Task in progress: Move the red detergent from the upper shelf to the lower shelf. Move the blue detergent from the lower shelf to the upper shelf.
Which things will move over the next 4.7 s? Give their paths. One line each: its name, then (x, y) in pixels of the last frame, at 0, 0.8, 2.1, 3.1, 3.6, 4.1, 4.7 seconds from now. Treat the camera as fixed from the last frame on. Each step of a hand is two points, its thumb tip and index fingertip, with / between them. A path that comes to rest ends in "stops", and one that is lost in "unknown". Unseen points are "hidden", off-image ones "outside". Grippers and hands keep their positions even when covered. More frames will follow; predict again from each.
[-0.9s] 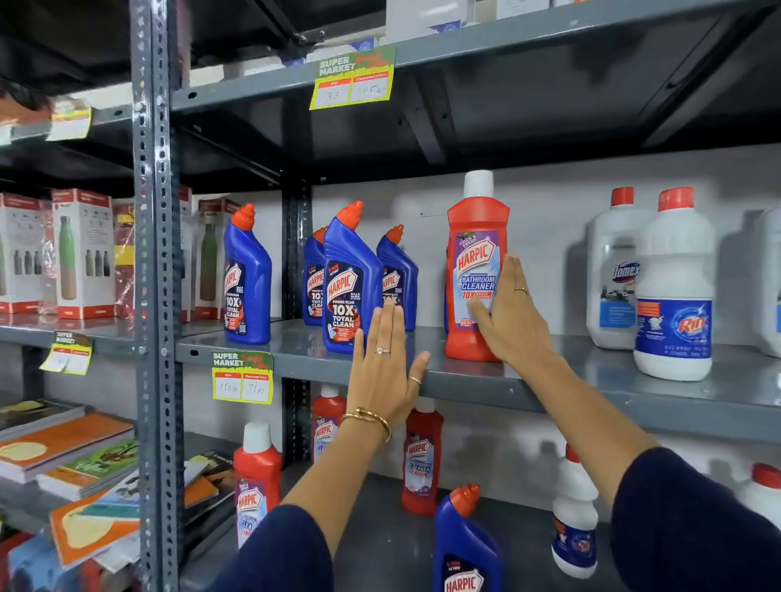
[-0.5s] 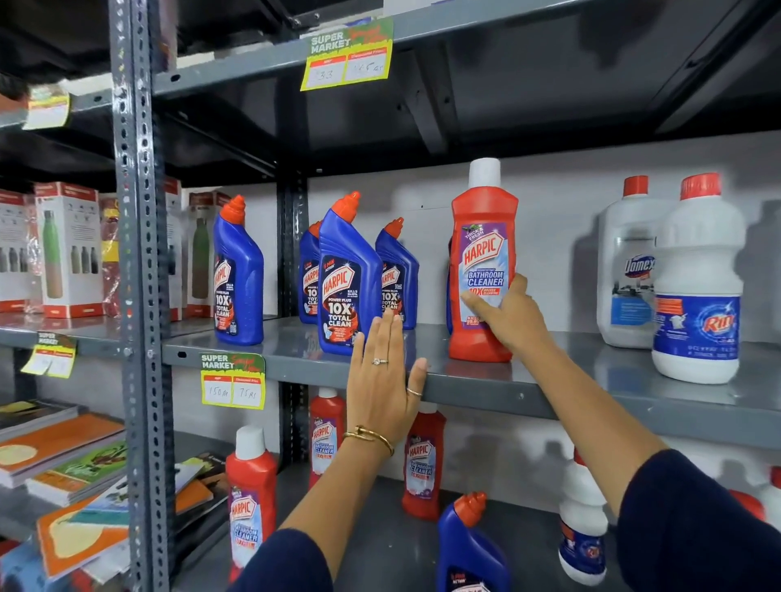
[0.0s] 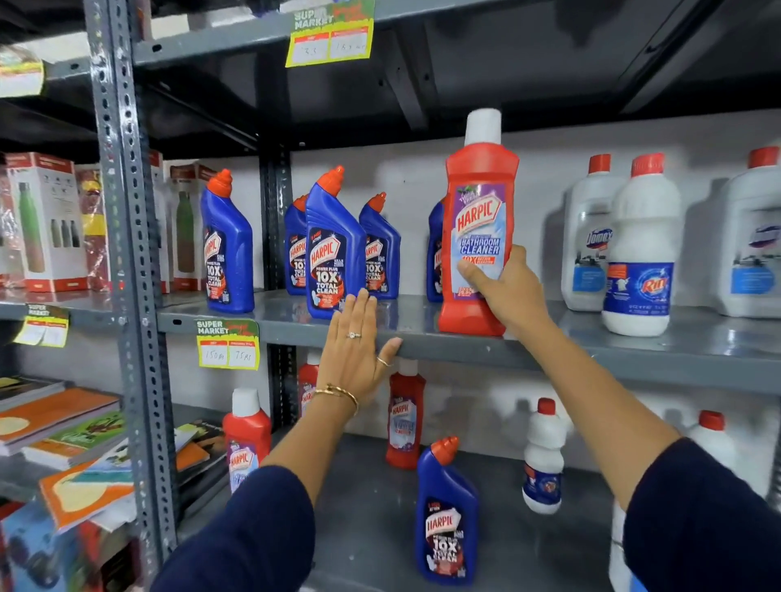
red Harpic bathroom cleaner bottle: (478, 229) (385, 452) (377, 474) stops
blue Harpic toilet cleaner bottle: (447, 515) (447, 515) (432, 512) (462, 418) (476, 249) (456, 254) (455, 253)
left hand: (401, 337)/(370, 294) (341, 342)/(321, 303) (386, 345)/(370, 307) (415, 355)/(401, 310) (415, 352)/(401, 306) (420, 352)/(401, 307) (469, 329)/(444, 286)
right hand: (463, 260)/(494, 254) (367, 486)/(401, 461) (421, 501)/(433, 483) (448, 409)/(477, 371) (462, 213)/(490, 187) (445, 226)/(468, 208) (537, 257)/(543, 233)

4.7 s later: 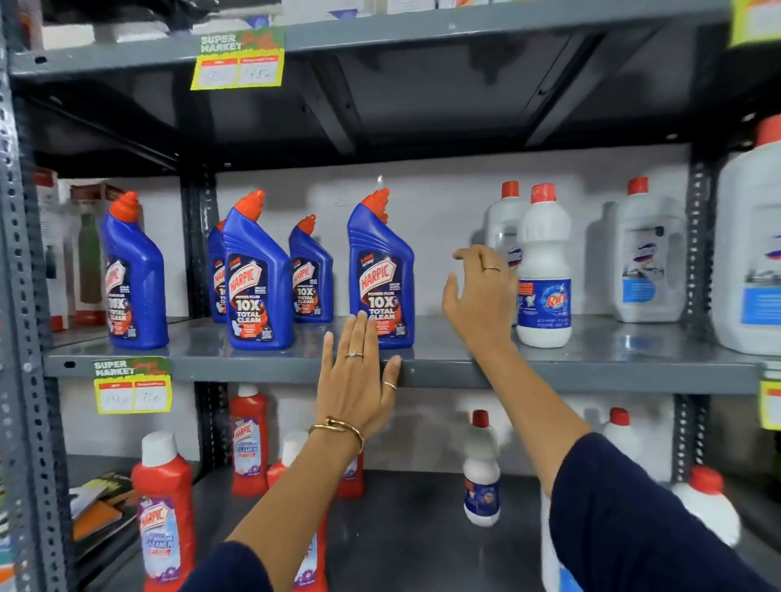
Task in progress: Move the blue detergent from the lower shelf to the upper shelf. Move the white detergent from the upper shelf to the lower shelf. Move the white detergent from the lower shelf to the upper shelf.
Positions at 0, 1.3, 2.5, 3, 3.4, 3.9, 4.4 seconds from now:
white Rin bottle with red cap and blue label: (544, 269) (598, 263) (500, 530) stops
white Domex bottle with handle and red cap: (554, 549) (554, 549) (554, 549) (554, 549) (554, 549) (601, 524) (635, 503)
left hand: (395, 352)/(369, 310) (478, 356)/(452, 315) (480, 357)/(454, 312) (480, 357)/(454, 312) (479, 357)/(451, 312) (510, 349)/(479, 309) (512, 349)/(478, 314)
right hand: (456, 278)/(460, 257) (543, 327)/(630, 272) (470, 573)/(515, 533) outside/(514, 570) (520, 578)/(552, 566) (533, 521)/(616, 510) (546, 507)/(630, 485)

